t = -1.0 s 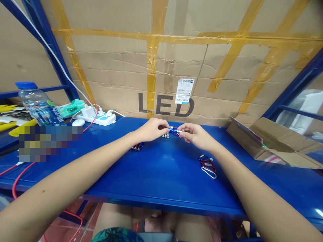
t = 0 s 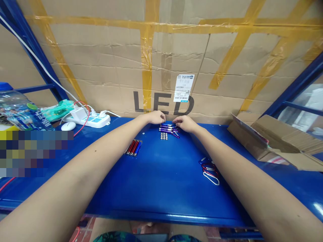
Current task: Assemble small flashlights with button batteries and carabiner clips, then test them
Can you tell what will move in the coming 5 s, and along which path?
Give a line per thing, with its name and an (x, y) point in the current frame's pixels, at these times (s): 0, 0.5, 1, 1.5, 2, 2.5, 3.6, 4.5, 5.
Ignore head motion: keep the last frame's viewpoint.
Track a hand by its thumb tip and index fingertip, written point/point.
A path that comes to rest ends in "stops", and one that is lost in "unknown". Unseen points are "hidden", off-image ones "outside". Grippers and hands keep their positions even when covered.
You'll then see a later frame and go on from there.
blue mini flashlight body: (138, 149) (138, 149) (138, 149) (138, 149) (138, 149) (138, 148) (172, 149) (180, 139) (177, 140)
left hand: (161, 123)/(165, 124) (163, 125)/(167, 126) (163, 125)/(166, 125) (156, 122)/(157, 124) (143, 135)/(147, 136) (141, 139)/(146, 141) (149, 147)/(155, 146) (165, 145)/(168, 145) (164, 145)/(166, 147)
right hand: (178, 124)/(171, 123) (177, 126)/(170, 126) (174, 127)/(169, 126) (179, 122)/(174, 121) (150, 162)/(142, 153) (147, 160)/(136, 151) (177, 163)/(169, 152) (185, 148)/(184, 147) (180, 148)/(182, 147)

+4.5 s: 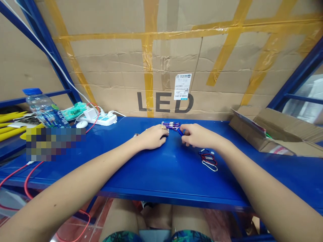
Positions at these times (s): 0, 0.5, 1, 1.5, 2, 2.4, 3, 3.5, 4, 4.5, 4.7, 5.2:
blue mini flashlight body: (181, 133) (178, 134) (174, 137) stops
silver button battery: (165, 135) (166, 137) (165, 138) (174, 137) hidden hidden hidden hidden hidden hidden hidden hidden
silver button battery: hidden hidden hidden hidden hidden (163, 136) (173, 135) hidden hidden hidden hidden hidden
silver button battery: hidden hidden hidden hidden hidden hidden hidden hidden hidden (161, 135) (169, 133) (173, 136)
left hand: (166, 138)/(169, 138) (165, 138)/(168, 139) (165, 138)/(166, 139) (173, 138)/(174, 140) (164, 135)/(167, 136) (161, 138)/(163, 140) (171, 135)/(173, 137) (172, 140)/(174, 142) (160, 137)/(163, 139) (158, 137)/(159, 140) (168, 133)/(168, 135) (173, 136)/(175, 139)
right hand: (184, 139)/(183, 137) (180, 139)/(181, 138) (176, 142)/(174, 142) (177, 140)/(173, 142) (178, 140)/(171, 141) (178, 140)/(169, 141) (176, 139)/(172, 141) (177, 140)/(175, 143) (177, 140)/(171, 141) stops

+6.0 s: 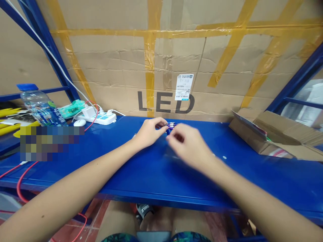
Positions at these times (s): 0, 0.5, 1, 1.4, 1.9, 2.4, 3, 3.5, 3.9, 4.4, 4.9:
blue mini flashlight body: (167, 128) (157, 118) (153, 114) (153, 114) (161, 123) (165, 126) (166, 134) stops
small flashlight end cap with ring: hidden (151, 141) (151, 141) (159, 132) (170, 121) (169, 125) (171, 134) stops
left hand: (167, 127)/(168, 127) (159, 119)/(160, 117) (153, 115)/(157, 112) (152, 114)/(156, 111) (163, 125)/(166, 124) (167, 126)/(167, 133) (170, 135)/(168, 136) stops

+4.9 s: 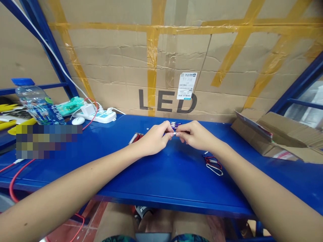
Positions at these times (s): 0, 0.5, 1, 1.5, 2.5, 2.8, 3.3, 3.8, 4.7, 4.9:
left hand: (173, 132)/(172, 135) (174, 135)/(173, 136) (174, 134)/(174, 133) (172, 135)/(172, 133) (172, 131)/(174, 136) (175, 137)/(172, 141) (175, 137)/(173, 140) (174, 135)/(175, 139) (173, 134)/(176, 134) (174, 135)/(175, 137)

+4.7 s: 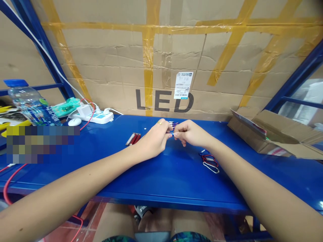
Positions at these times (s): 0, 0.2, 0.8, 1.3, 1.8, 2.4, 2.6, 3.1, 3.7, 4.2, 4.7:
left hand: (169, 133)/(172, 133) (170, 134)/(172, 136) (170, 137)/(169, 140) (168, 136)/(169, 140) (172, 137)/(172, 139) (170, 130)/(173, 134) (170, 133)/(169, 142) (173, 139)/(170, 143) (173, 138)/(172, 141) (172, 137)/(172, 138) (172, 137)/(173, 137)
right hand: (174, 137)/(178, 140) (174, 135)/(179, 141) (174, 136)/(179, 141) (175, 138)/(178, 139) (177, 139)/(180, 139) (176, 134)/(182, 137) (176, 135)/(183, 140) (177, 137)/(185, 140) (177, 138)/(180, 142) stops

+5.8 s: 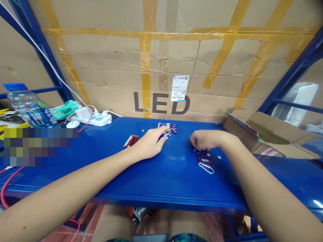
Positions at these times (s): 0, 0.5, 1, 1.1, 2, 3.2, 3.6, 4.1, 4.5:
blue carabiner clip: (198, 150) (183, 146) (172, 134) (171, 134) (169, 133) (169, 130) stops
left hand: (167, 136)/(171, 132) (164, 132)/(167, 130) (165, 134)/(167, 132) (167, 136)/(167, 134) (167, 134)/(166, 137) (168, 135)/(166, 130) (166, 135)/(167, 133) (165, 135)/(168, 133) (163, 134)/(166, 131)
right hand: (202, 150)/(196, 150) (186, 151)/(182, 149) (178, 141)/(178, 140) (174, 138)/(176, 138) (169, 133)/(175, 132) (173, 131)/(174, 133) stops

